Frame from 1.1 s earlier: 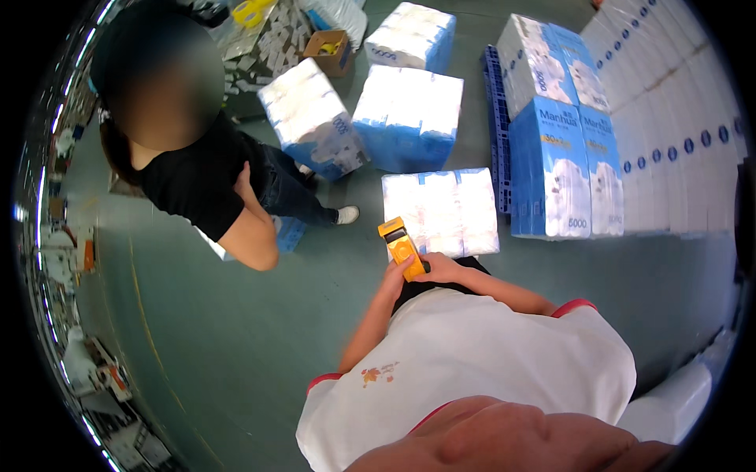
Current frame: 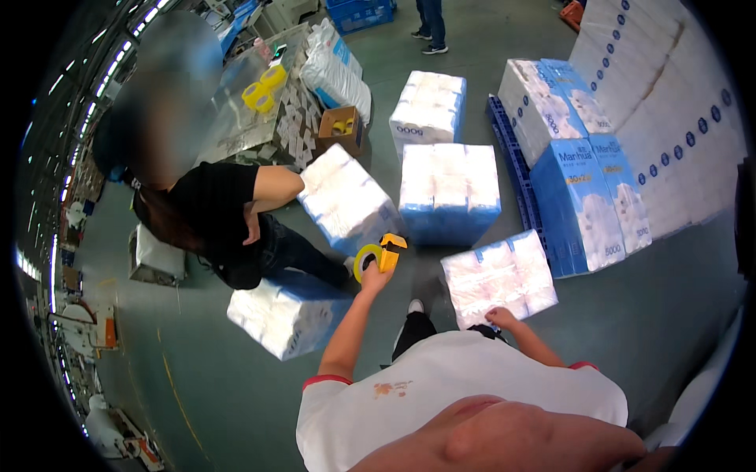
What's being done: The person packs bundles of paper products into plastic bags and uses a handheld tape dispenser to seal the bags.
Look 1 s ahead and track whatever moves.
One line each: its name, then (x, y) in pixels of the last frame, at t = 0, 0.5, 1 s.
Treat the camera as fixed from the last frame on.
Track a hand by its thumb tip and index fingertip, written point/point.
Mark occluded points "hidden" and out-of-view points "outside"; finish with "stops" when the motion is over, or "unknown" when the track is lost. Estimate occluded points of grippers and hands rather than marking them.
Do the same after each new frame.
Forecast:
yellow handheld tape dispenser: (378, 257) (324, 198) (328, 206)
left hand: (390, 270)/(378, 264) (336, 208)/(331, 204) (383, 268)/(379, 250)
right hand: (483, 317)/(485, 320) (482, 344)/(487, 345) (483, 341)/(488, 343)

